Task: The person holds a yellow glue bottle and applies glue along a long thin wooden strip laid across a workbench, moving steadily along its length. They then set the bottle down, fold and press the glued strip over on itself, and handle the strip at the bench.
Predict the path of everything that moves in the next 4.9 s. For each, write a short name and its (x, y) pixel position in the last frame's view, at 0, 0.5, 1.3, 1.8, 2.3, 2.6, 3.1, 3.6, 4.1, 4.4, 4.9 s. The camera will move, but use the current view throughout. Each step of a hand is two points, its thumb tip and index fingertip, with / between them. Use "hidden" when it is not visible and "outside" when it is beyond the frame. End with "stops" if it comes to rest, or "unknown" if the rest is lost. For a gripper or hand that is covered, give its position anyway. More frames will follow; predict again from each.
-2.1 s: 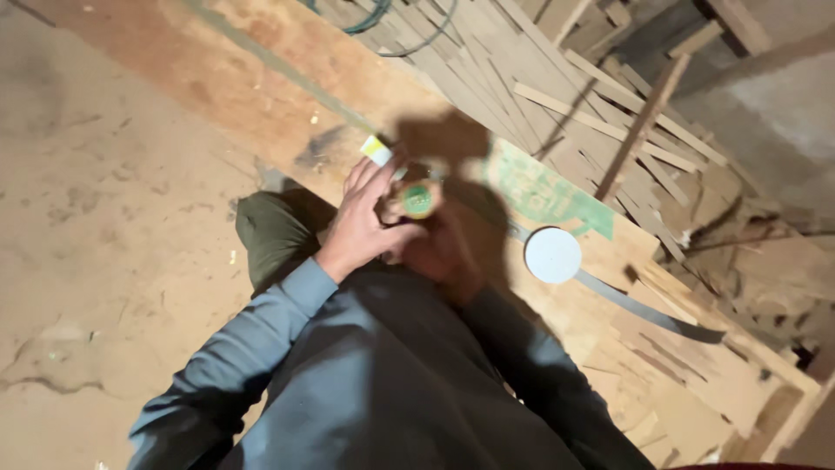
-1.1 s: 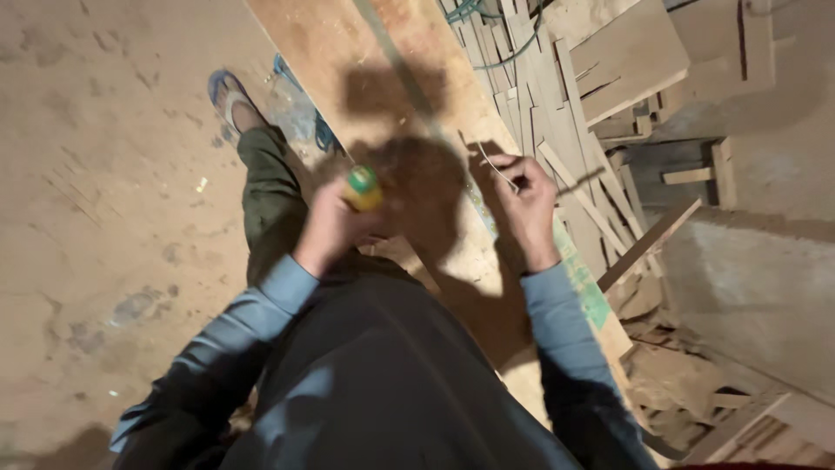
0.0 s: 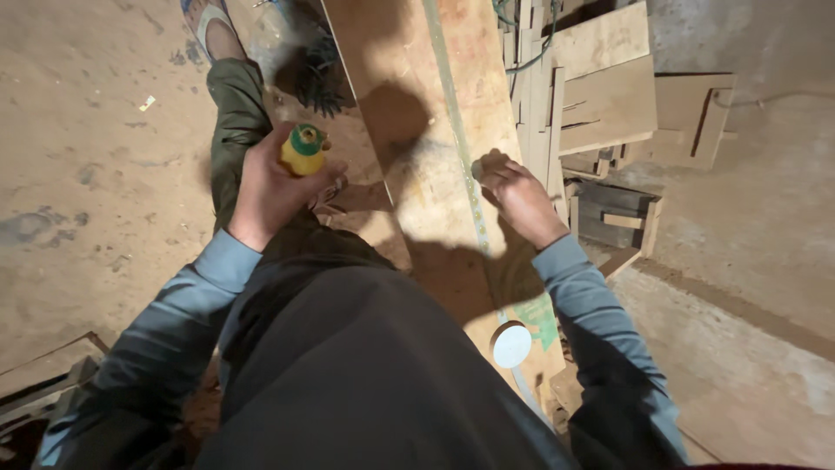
yellow glue bottle with green cap: (304, 150) (303, 170) (339, 179) (349, 182) (346, 177) (415, 173) (425, 162) (445, 182) stops
small white glue spreader strip: (480, 180) (461, 129) (468, 151) (472, 164) (493, 255) (497, 277) (497, 303) (536, 360) (569, 366) (549, 320) (491, 218)
round white disc: (511, 345) (511, 345) (511, 345) (511, 345) (511, 345) (511, 345) (511, 345) (511, 345) (512, 346) (498, 383) (481, 399)
left hand: (340, 171)/(322, 150) (334, 191)/(310, 158) (365, 195)/(349, 172) (369, 202)/(355, 174) (365, 198)/(351, 164) (405, 190)/(403, 155) (412, 177)/(421, 137) (415, 329)/(438, 305) (486, 363)/(523, 340) (489, 393)/(517, 369) (472, 399)/(475, 386)
right hand: (486, 187)/(480, 177) (468, 146)/(467, 133) (488, 252)/(492, 242) (478, 178)/(483, 164) (505, 264)/(504, 258) (502, 301)/(501, 291) (500, 325)/(499, 315) (534, 370)/(537, 371) (565, 374)/(569, 377) (545, 322)/(552, 324) (491, 229)/(497, 224)

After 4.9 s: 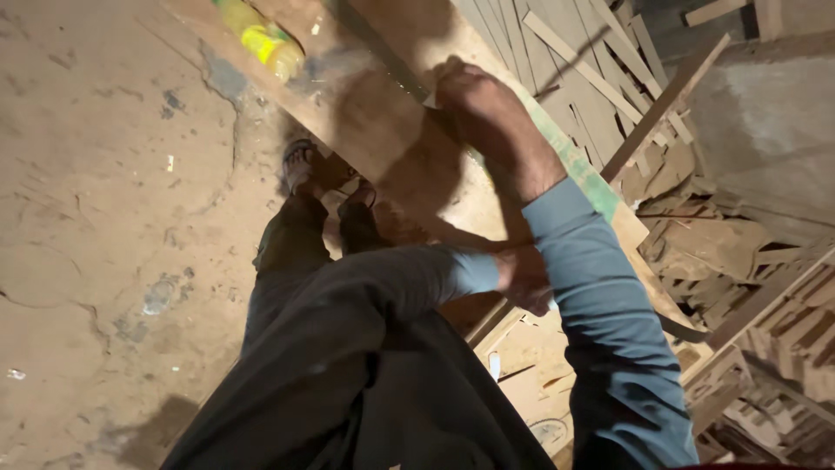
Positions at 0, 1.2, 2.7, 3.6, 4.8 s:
yellow glue bottle with green cap: (265, 43) outside (368, 142) (382, 141) (518, 377)
small white glue spreader strip: (432, 101) (482, 92) (515, 192) (571, 257) (608, 253)
round white disc: (549, 303) (296, 89) stops
left hand: (541, 306)/(544, 291) outside (374, 166)/(385, 124) (380, 164)/(386, 122) (514, 371)/(516, 366)
right hand: (441, 113)/(442, 103) (482, 96)/(485, 91) (528, 185)/(510, 179) (582, 281)/(579, 276) (596, 255)/(596, 254)

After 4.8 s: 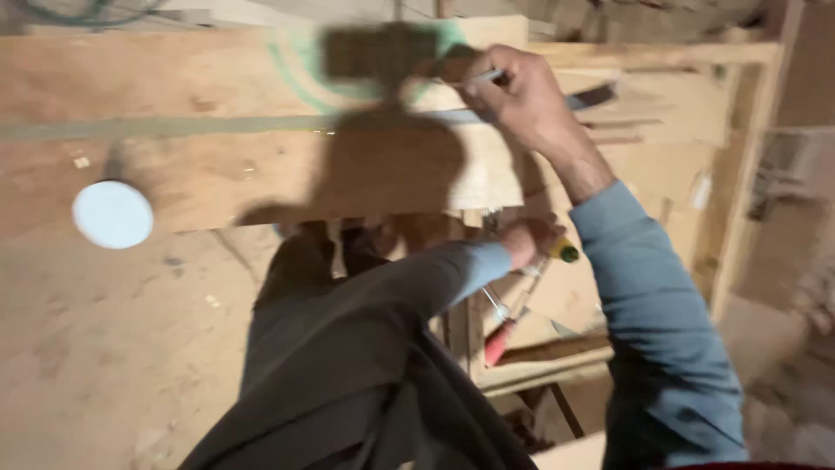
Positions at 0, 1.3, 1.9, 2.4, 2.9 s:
small white glue spreader strip: (480, 78) (425, 159) (384, 149) (403, 153) (516, 155)
long thin grey strip: (313, 123) (411, 138) (437, 144) (455, 146) (433, 152)
left hand: (562, 243)/(562, 236) (526, 152)/(538, 139) (520, 137)/(513, 134) (510, 130)/(535, 136) (536, 129)/(556, 140)
right hand: (471, 91)/(473, 90) (422, 165)/(432, 167) (376, 154)/(382, 151) (403, 155)/(407, 145) (511, 154)/(519, 155)

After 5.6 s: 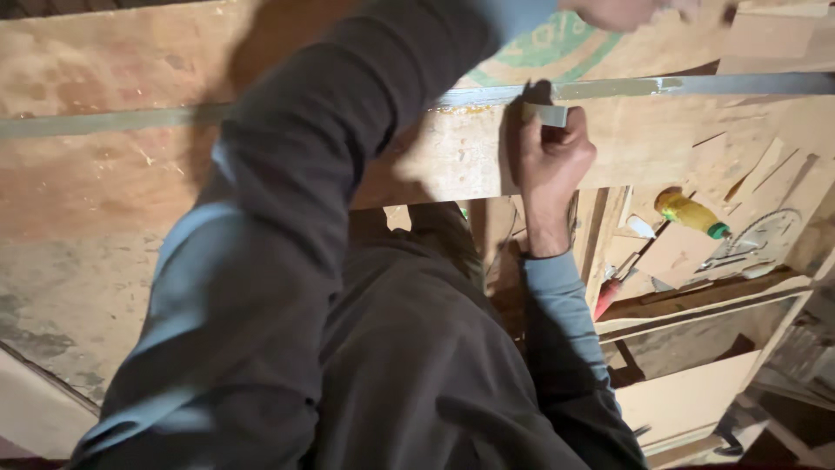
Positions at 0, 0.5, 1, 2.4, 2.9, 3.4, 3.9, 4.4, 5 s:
small white glue spreader strip: (545, 114) (408, 119) (604, 124) (683, 113) (740, 125) (691, 113) (681, 108) (656, 117) (644, 122)
long thin grey strip: (463, 97) (463, 97) (463, 97) (589, 97) (586, 100) (677, 100) (675, 103) (675, 109) (701, 110)
right hand: (535, 112)/(543, 121) (396, 125)/(410, 120) (616, 124)/(609, 118) (683, 119)/(704, 110) (723, 114)/(734, 115) (686, 105)/(691, 114) (660, 104)/(655, 116) (640, 115)/(645, 115) (634, 115)/(641, 110)

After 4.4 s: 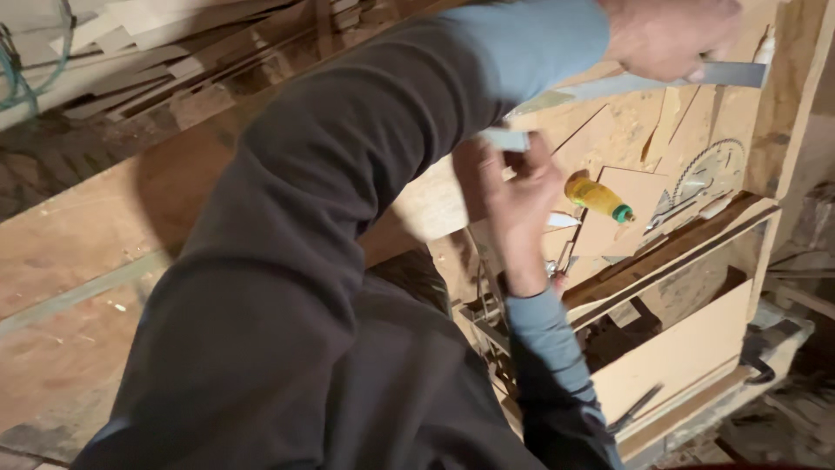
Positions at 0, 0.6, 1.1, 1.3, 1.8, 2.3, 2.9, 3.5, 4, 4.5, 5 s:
yellow glue bottle with green cap: (598, 197) (598, 197) (598, 197) (598, 197) (598, 197) (598, 197) (598, 197) (598, 197) (598, 197) (580, 183) (662, 123)
small white glue spreader strip: (504, 140) (499, 145) (496, 148) (575, 123) (597, 118) (619, 114) (583, 104) (510, 153) (463, 184) stops
long thin grey strip: (548, 99) (565, 99) (571, 87) (502, 111) (581, 80) (598, 70) (575, 74) (499, 101) (507, 76) (508, 70) (516, 71)
left hand: (692, 76)/(676, 64) (704, 78)/(684, 69) (665, 61)/(662, 58) (676, 42)/(711, 38) (695, 61)/(704, 55) (680, 40)/(688, 39) (680, 34)/(692, 29) (669, 46)/(673, 36) (601, 43)/(601, 30) (583, 47)/(570, 48) (571, 45)/(565, 46)
right hand: (482, 148)/(488, 145) (493, 135)/(495, 130) (484, 150)/(486, 146) (554, 122)/(561, 122) (376, 185)/(380, 182) (596, 111)/(601, 109) (561, 118)/(570, 106) (451, 167)/(459, 152) (474, 180)/(484, 153) (546, 199)/(555, 162) (631, 129)/(704, 95)

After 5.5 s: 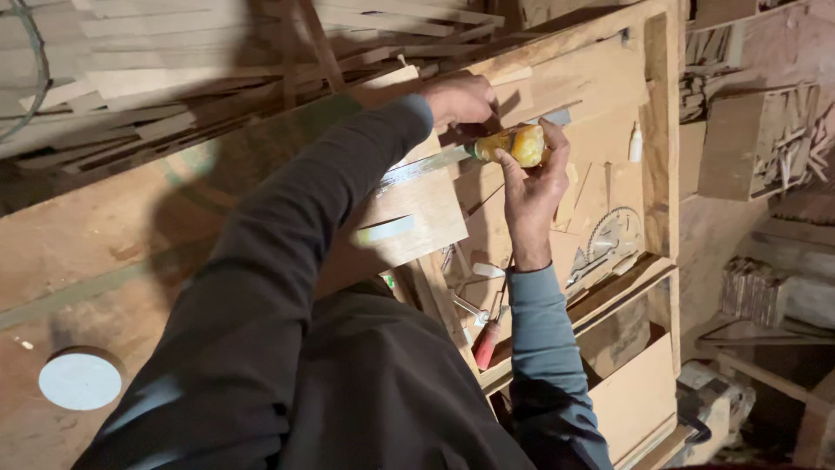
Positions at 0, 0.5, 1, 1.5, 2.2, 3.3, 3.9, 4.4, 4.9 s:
yellow glue bottle with green cap: (510, 146) (512, 148) (517, 147) (525, 145) (551, 138) hidden (516, 230) stops
small white glue spreader strip: (385, 230) (385, 230) (385, 230) (385, 230) (385, 230) (385, 230) (385, 230) (435, 219) (562, 174)
long thin grey strip: (404, 171) (408, 173) (405, 174) (407, 173) (410, 174) (419, 161) (410, 160) (402, 174) (408, 179)
left hand: (494, 129)/(488, 125) (498, 132)/(493, 128) (490, 122)/(486, 128) (488, 119)/(487, 128) (495, 133)/(485, 137) (490, 129)/(482, 134) (483, 125)/(474, 130) (496, 132)/(493, 135) (531, 129)/(526, 132)
right hand: (500, 151)/(542, 122) (507, 154)/(538, 126) (517, 151)/(549, 126) (521, 149)/(549, 125) (549, 145)/(576, 118) (579, 233)/(560, 196) (434, 258)/(431, 236) (441, 228)/(444, 221) (560, 180)/(566, 179)

